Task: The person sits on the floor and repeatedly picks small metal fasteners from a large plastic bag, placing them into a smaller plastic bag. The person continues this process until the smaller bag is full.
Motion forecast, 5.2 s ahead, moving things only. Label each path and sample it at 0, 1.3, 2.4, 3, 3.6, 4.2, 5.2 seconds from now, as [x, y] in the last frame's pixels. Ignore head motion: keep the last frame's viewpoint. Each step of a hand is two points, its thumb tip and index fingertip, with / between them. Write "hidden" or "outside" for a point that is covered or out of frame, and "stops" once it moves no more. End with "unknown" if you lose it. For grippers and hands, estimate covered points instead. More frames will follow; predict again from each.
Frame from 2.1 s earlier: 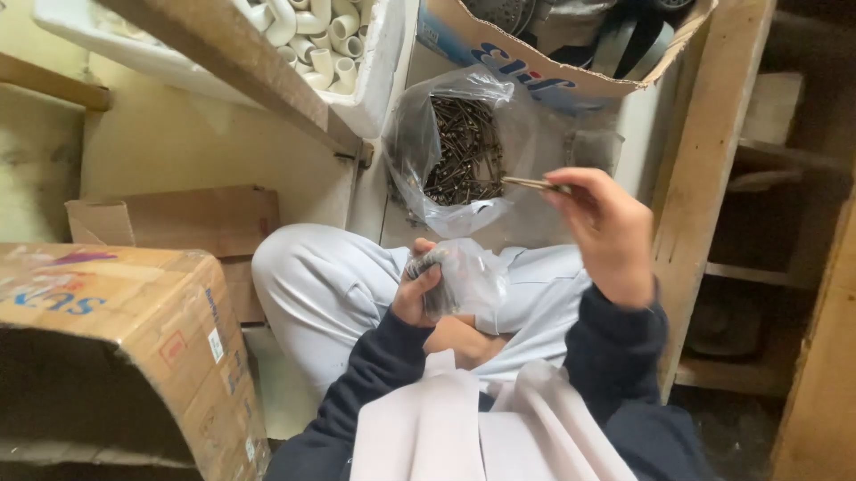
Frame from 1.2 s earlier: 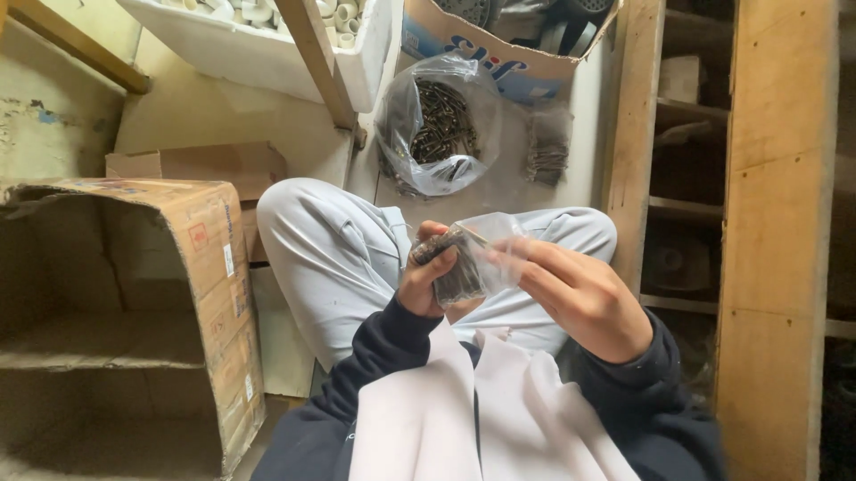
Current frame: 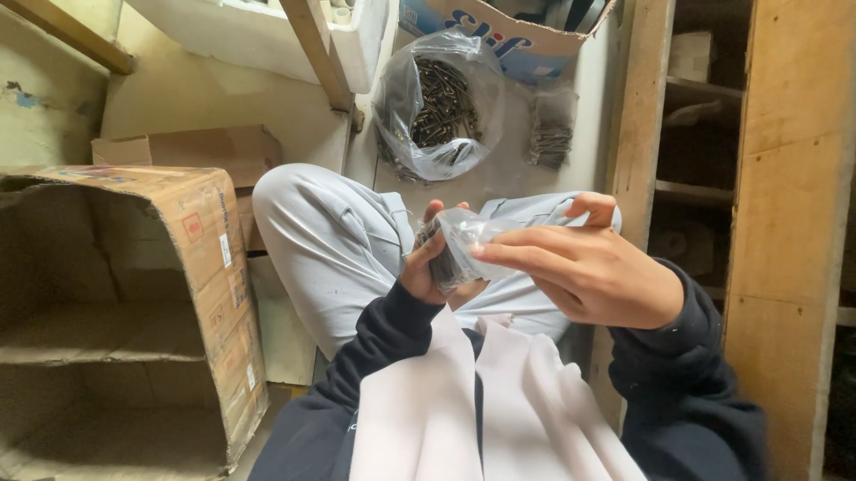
small clear plastic bag of screws: [459, 251] [430, 235] [459, 224] [469, 279] [468, 283] [456, 271] [433, 249]
left hand: [442, 235]/[435, 210] [419, 175]/[422, 163] [437, 209]/[432, 192] [454, 263]/[448, 240] [451, 267]/[446, 247] [438, 259]/[438, 226] [421, 213]/[426, 207]
right hand: [539, 250]/[483, 252] [464, 106]/[448, 92] [515, 94]/[502, 87] [548, 303]/[520, 300] [531, 314]/[469, 292] [529, 284]/[466, 264] [482, 116]/[468, 106]

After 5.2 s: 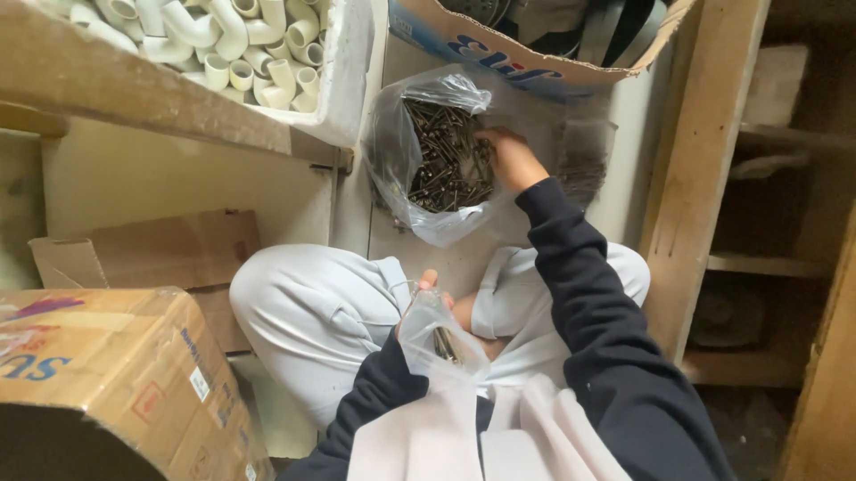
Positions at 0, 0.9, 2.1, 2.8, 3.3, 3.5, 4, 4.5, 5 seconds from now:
small clear plastic bag of screws: [436, 339] [460, 340] [475, 392] outside [459, 466] [464, 399] [462, 379] [453, 335] [450, 311]
few long metal screws: hidden [498, 170] outside outside hidden hidden hidden hidden hidden
left hand: [422, 294]/[427, 286] [438, 311]/[433, 292] [449, 388]/[440, 358] [453, 409]/[446, 383] [445, 392]/[437, 367] [440, 392]/[431, 367] [429, 374]/[421, 349] [422, 308]/[417, 291] [426, 285]/[420, 272]
right hand: [494, 147]/[477, 134] [499, 168]/[496, 165] outside outside outside outside [521, 448]/[523, 444] [521, 178]/[514, 166] [478, 117]/[476, 119]

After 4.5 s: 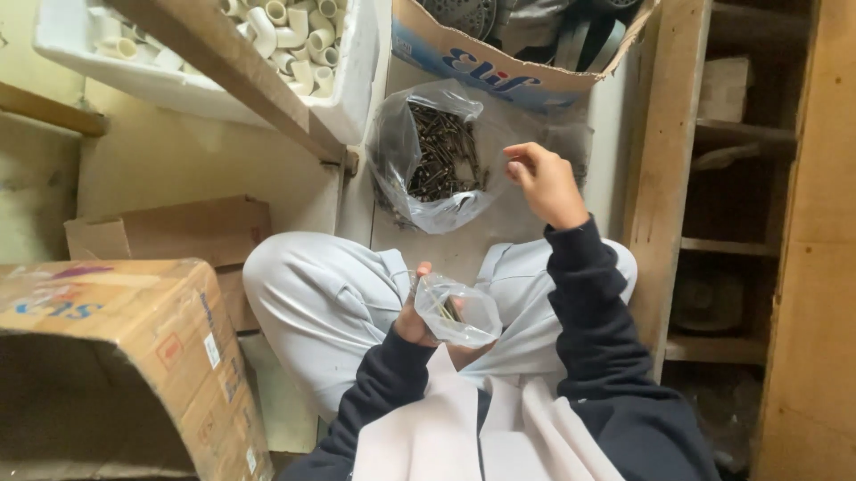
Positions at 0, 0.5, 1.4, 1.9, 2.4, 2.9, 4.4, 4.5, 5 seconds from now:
small clear plastic bag of screws: [455, 309] [452, 288] [459, 288] [453, 278] [463, 370] [459, 386] [540, 242] [545, 219] [558, 180]
few long metal screws: hidden hidden [480, 159] [532, 257] [522, 455] hidden hidden hidden hidden
left hand: [425, 284]/[420, 267] [429, 263]/[423, 250] [434, 269]/[430, 254] [429, 276]/[436, 256] [444, 361]/[439, 343] [444, 381]/[435, 359] [526, 240]/[528, 236] [536, 211]/[534, 210] [554, 162]/[545, 158]
right hand: [514, 165]/[507, 155] [473, 126]/[472, 128] [480, 146]/[474, 145] [559, 256]/[568, 234] [523, 469]/[488, 427] outside [531, 252]/[545, 232] [553, 224]/[561, 210] [569, 182]/[582, 175]

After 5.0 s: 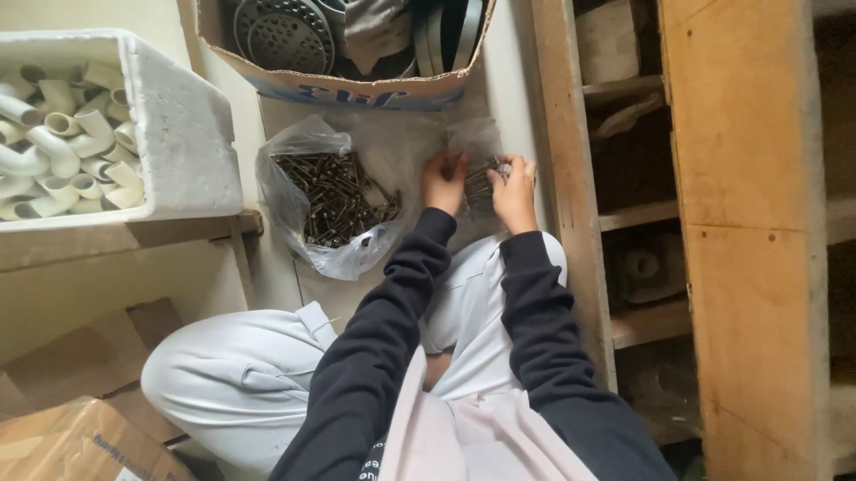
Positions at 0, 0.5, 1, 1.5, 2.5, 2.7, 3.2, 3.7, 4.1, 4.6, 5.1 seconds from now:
small clear plastic bag: hidden hidden hidden [405, 230] outside outside [370, 400] [353, 353] [334, 353] [345, 371] [333, 334]
left hand: [465, 156]/[458, 152] [436, 217]/[428, 198] [422, 234]/[411, 226] [392, 257]/[383, 267] outside outside [327, 395]/[342, 411] [368, 392]/[334, 362] [347, 385]/[299, 340] [335, 383]/[339, 404] [319, 339]/[328, 320]
right hand: [490, 171]/[501, 159] [478, 162]/[482, 140] [431, 210]/[429, 199] [436, 194]/[431, 213] outside outside [396, 396]/[402, 418] [384, 328]/[374, 335] [366, 353]/[371, 354] [386, 351]/[373, 343] [371, 219]/[374, 211]

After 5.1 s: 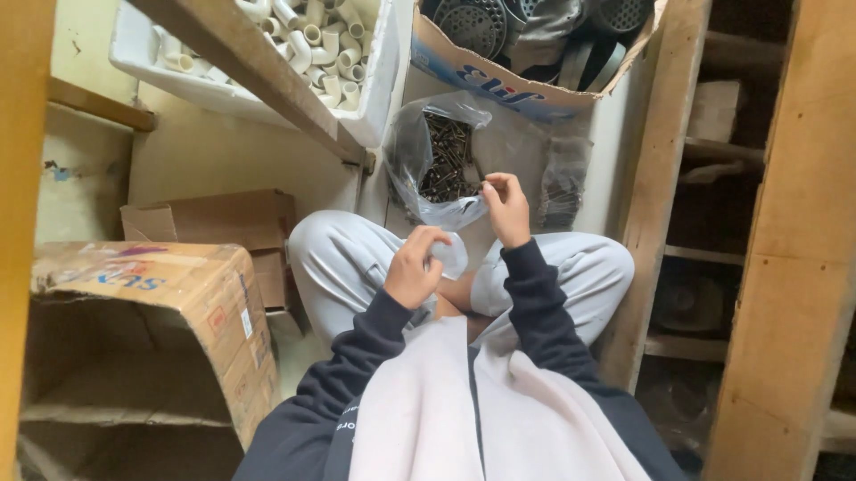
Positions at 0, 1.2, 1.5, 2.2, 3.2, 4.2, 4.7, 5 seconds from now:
small clear plastic bag: [448, 255] [438, 228] [435, 248] [462, 332] [451, 332] [441, 303] [435, 299] [439, 308]
few long metal screws: hidden [467, 172] [473, 196] [501, 301] [474, 320] hidden hidden hidden
left hand: [433, 257]/[450, 242] [430, 231]/[438, 208] [432, 248]/[435, 230] [463, 312]/[454, 307] [448, 323]/[462, 297] [446, 303]/[447, 288] [440, 291]/[451, 284] [436, 297]/[445, 291]
right hand: [486, 184]/[489, 178] [466, 167]/[465, 156] [476, 186]/[477, 171] [519, 303]/[535, 281] [465, 312]/[462, 305] [462, 310]/[458, 299] [453, 318]/[456, 306] [465, 326]/[470, 327]

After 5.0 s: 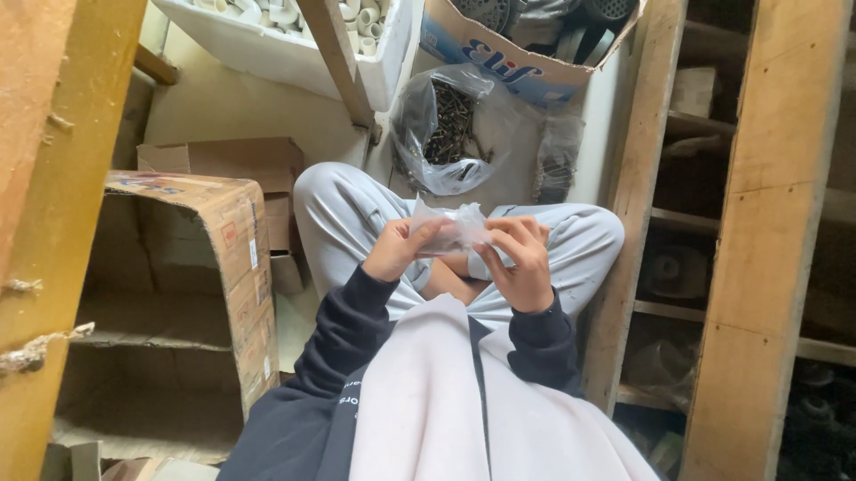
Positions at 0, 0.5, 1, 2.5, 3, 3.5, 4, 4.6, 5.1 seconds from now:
small clear plastic bag: [448, 228] [445, 220] [456, 206] [452, 197] [453, 193] [454, 198] stops
few long metal screws: hidden hidden hidden hidden hidden hidden [474, 146] [491, 131] hidden
left hand: [445, 221]/[453, 220] [438, 212]/[445, 217] [463, 233]/[475, 230] [467, 209]/[472, 200] stops
right hand: [474, 240]/[479, 241] [479, 228]/[475, 238] [480, 197]/[481, 191] [492, 144]/[489, 134] [469, 142]/[476, 135] [462, 145]/[469, 133] [473, 143]/[475, 138] [485, 128]/[489, 121] [474, 147]/[470, 133]

